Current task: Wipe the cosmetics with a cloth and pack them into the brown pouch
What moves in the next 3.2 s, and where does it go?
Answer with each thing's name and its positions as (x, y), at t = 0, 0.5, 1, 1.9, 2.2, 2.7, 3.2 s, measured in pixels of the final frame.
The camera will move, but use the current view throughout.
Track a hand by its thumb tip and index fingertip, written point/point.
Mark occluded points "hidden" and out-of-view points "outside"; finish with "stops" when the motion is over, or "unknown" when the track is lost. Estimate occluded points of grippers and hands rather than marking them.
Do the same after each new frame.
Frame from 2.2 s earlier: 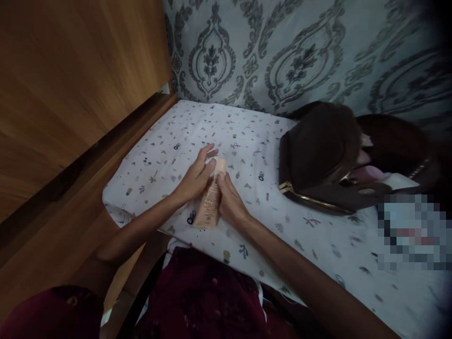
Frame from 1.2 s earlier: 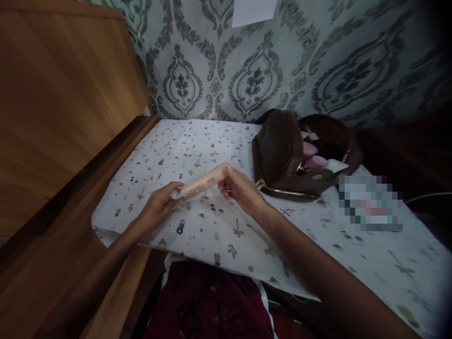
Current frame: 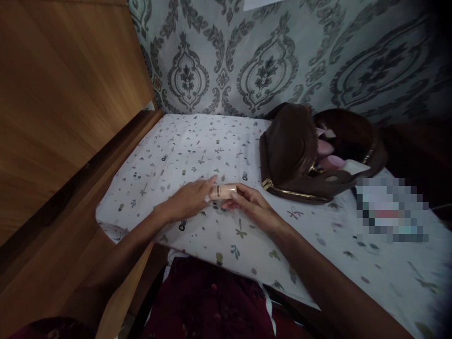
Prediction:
peach cosmetic tube: (218, 192) (212, 195) (215, 196) (219, 197) (232, 184) (231, 208) (227, 201)
small white cloth: (209, 198) (191, 199) (230, 198) (201, 213) (218, 202) (222, 177) (207, 185)
left hand: (210, 202)/(218, 177) (199, 203)/(198, 182) (234, 186)/(235, 178) (209, 217)/(211, 196) (227, 204)/(218, 194) (229, 166)/(225, 162) (226, 155)/(219, 165)
right hand: (231, 193)/(222, 191) (233, 191)/(226, 182) (232, 198)/(229, 186) (230, 192)/(228, 184) (229, 195)/(220, 190) (231, 193)/(217, 189) (231, 194)/(221, 192)

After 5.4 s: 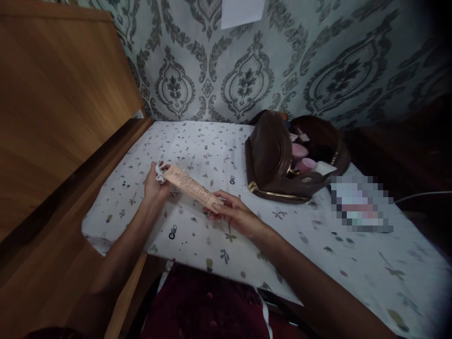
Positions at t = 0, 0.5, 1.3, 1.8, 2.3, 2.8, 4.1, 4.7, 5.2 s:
peach cosmetic tube: (191, 187) (196, 179) (217, 166) (207, 172) (213, 172) (223, 165) (209, 180) (253, 163) (306, 129)
small white cloth: (160, 172) (176, 173) (210, 174) (191, 165) (198, 172) (214, 183) hidden (215, 174) (199, 186)
left hand: (153, 160)/(160, 163) (169, 160)/(178, 161) (220, 180)/(207, 179) (197, 154)/(202, 157) (195, 153)/(205, 153) (225, 176)/(229, 181) (197, 154)/(213, 165) (234, 174)/(232, 169) (211, 176)/(206, 176)
right hand: (212, 205)/(209, 201) (214, 201)/(210, 191) (220, 193)/(222, 183) (216, 198)/(214, 193) (229, 187)/(216, 197) (224, 190)/(224, 189) (218, 199)/(210, 192) (237, 185)/(235, 176) (288, 160)/(287, 157)

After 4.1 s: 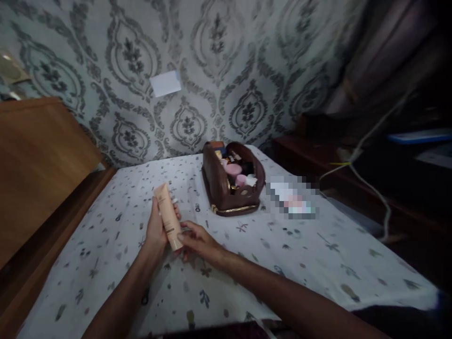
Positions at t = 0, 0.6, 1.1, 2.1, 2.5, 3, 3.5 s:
peach cosmetic tube: (169, 218) (197, 193) (218, 163) (228, 129) (238, 140) (236, 156) (234, 161)
small white cloth: hidden (171, 211) (164, 226) (164, 222) (166, 223) stops
left hand: (155, 195)/(172, 202) (185, 207)/(188, 201) (172, 213)/(171, 213) (172, 217)/(174, 217) (176, 220)/(176, 221) stops
right hand: (177, 236)/(175, 229) (187, 219)/(189, 208) (213, 188)/(217, 184) (229, 153)/(231, 149) (233, 148)/(242, 153) (230, 167)/(243, 169) (227, 169)/(239, 170)

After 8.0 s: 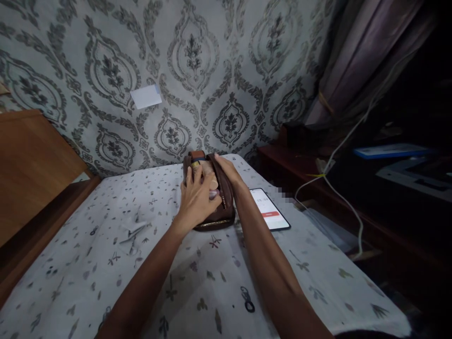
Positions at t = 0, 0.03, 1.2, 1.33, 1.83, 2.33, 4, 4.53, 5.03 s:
left hand: (218, 195)/(215, 174) (215, 194)/(215, 174) (210, 190)/(212, 172) (210, 191)/(210, 172) (211, 192)/(192, 168) (188, 166)/(186, 159) (197, 140)/(196, 141) (202, 143)/(201, 139) (203, 168)/(211, 163)
right hand: (213, 154)/(209, 159) (213, 154)/(209, 159) (211, 170)/(213, 164) (210, 174)/(214, 165) (210, 176)/(205, 170) (202, 178)/(204, 172) (192, 183)/(200, 171) (192, 183)/(200, 171) (194, 183)/(210, 167)

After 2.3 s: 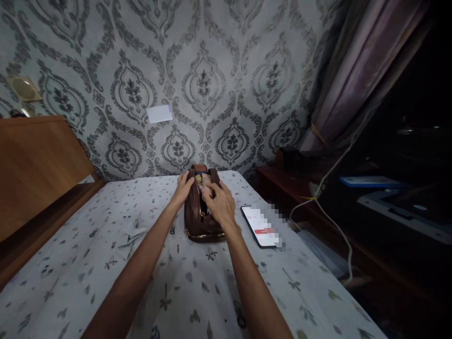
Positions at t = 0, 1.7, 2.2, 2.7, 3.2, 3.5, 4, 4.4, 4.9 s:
left hand: (191, 178)/(190, 171) (201, 154)/(200, 156) (206, 159)/(205, 154) (205, 180)/(213, 177) (202, 187)/(209, 179) (202, 187)/(209, 180) (206, 209)/(211, 195) (203, 207)/(214, 200) (209, 224)/(213, 202)
right hand: (204, 190)/(206, 184) (194, 193)/(202, 183) (195, 194)/(202, 183) (196, 194)/(212, 180) (204, 196)/(204, 184) (210, 206)/(213, 188) (212, 207)/(222, 186) (213, 208)/(215, 188) (218, 207)/(216, 190)

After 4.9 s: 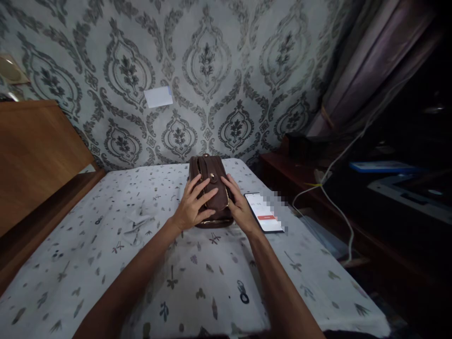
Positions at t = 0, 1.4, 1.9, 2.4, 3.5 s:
left hand: (214, 211)/(218, 189) (201, 154)/(198, 154) (201, 153)/(198, 150) unknown

